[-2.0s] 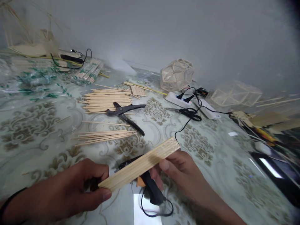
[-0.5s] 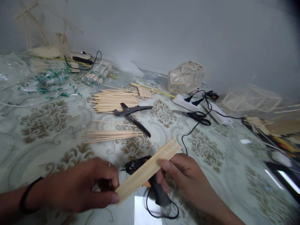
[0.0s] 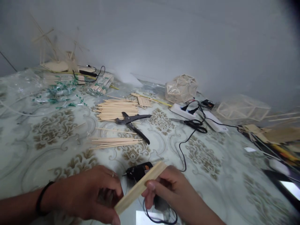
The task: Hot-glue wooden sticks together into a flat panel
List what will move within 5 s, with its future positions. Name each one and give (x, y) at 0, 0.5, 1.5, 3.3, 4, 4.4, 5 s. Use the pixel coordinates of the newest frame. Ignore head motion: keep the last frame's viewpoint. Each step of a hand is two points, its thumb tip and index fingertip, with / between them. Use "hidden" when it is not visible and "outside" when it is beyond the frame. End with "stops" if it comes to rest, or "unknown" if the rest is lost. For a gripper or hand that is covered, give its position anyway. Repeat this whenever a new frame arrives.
flat panel of wooden sticks: (140, 187) (123, 190) (88, 194) (88, 194) (88, 194) (92, 190) (119, 170)
black hot glue gun: (142, 171) (143, 174) (174, 138) (180, 141) (165, 151) (153, 161) (160, 157)
single wooden stick: hidden hidden hidden (61, 162) (91, 178) (93, 179) (120, 164)
right hand: (141, 181)/(140, 196) (147, 174)/(160, 184) (171, 147)/(170, 155) (167, 146)/(167, 150) (153, 156)/(152, 167) (144, 170)/(137, 166) (151, 166)/(152, 165)

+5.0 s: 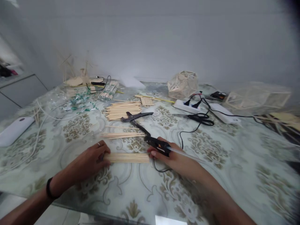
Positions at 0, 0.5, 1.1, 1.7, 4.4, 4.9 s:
flat panel of wooden sticks: (127, 159) (129, 159) (136, 160) (136, 160) (139, 163) (139, 163)
black hot glue gun: (158, 146) (157, 147) (160, 149) (161, 149) (159, 159) (159, 160)
left hand: (109, 160)/(108, 155) (124, 161)/(130, 158) (128, 155)/(135, 159) (128, 158)/(135, 161) stops
right hand: (150, 152)/(152, 152) (149, 153)/(153, 153) (151, 151)/(155, 155) (150, 151)/(154, 154) (146, 161)/(155, 166) (146, 161)/(154, 167)

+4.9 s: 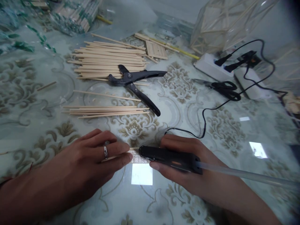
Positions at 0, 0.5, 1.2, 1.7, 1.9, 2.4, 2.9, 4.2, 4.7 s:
black hot glue gun: (172, 159) (172, 159) (175, 158) (178, 155) (178, 153) (182, 152) (185, 150) (191, 148) (191, 148)
right hand: (148, 160)/(160, 169) (149, 159)/(158, 169) (150, 159)/(165, 170) (153, 158)/(170, 168) (156, 157)/(176, 167) (159, 156)/(173, 163) (162, 157)/(176, 162) (169, 156)/(174, 159) (169, 158)/(175, 160)

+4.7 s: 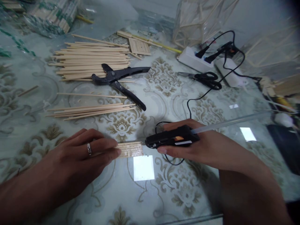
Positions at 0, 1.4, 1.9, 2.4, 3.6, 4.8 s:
black hot glue gun: (172, 137) (161, 130) (163, 138) (163, 146) (161, 147) (160, 147)
left hand: (102, 154)/(119, 154) (101, 152)/(118, 156) (106, 153)/(119, 161) (105, 152)/(121, 156) stops
right hand: (153, 149)/(160, 151) (141, 148)/(145, 140) (142, 156)/(147, 143) (144, 158)/(154, 150) (142, 153)/(153, 148) (143, 155)/(156, 150)

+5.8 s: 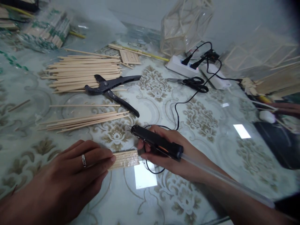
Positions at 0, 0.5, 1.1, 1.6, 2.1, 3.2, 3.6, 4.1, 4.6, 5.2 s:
black hot glue gun: (157, 142) (155, 153) (155, 157) (155, 158) (155, 155) (156, 156) (154, 159) stops
right hand: (141, 154)/(145, 149) (138, 168)/(152, 155) (145, 162)/(152, 158) (143, 164)/(153, 159) (144, 161)/(151, 156) (141, 161)/(151, 156) stops

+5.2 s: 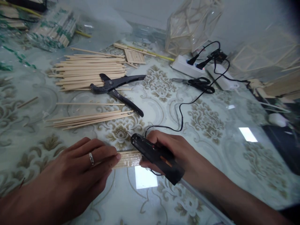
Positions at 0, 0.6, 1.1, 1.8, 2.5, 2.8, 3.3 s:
black hot glue gun: (158, 158) (159, 154) (163, 140) (162, 141) (158, 145) stops
right hand: (146, 162)/(155, 157) (145, 164)/(153, 156) (145, 146)/(151, 146) (144, 148)/(152, 147) (141, 152)/(151, 148) (141, 153)/(153, 150) (146, 150)/(151, 148)

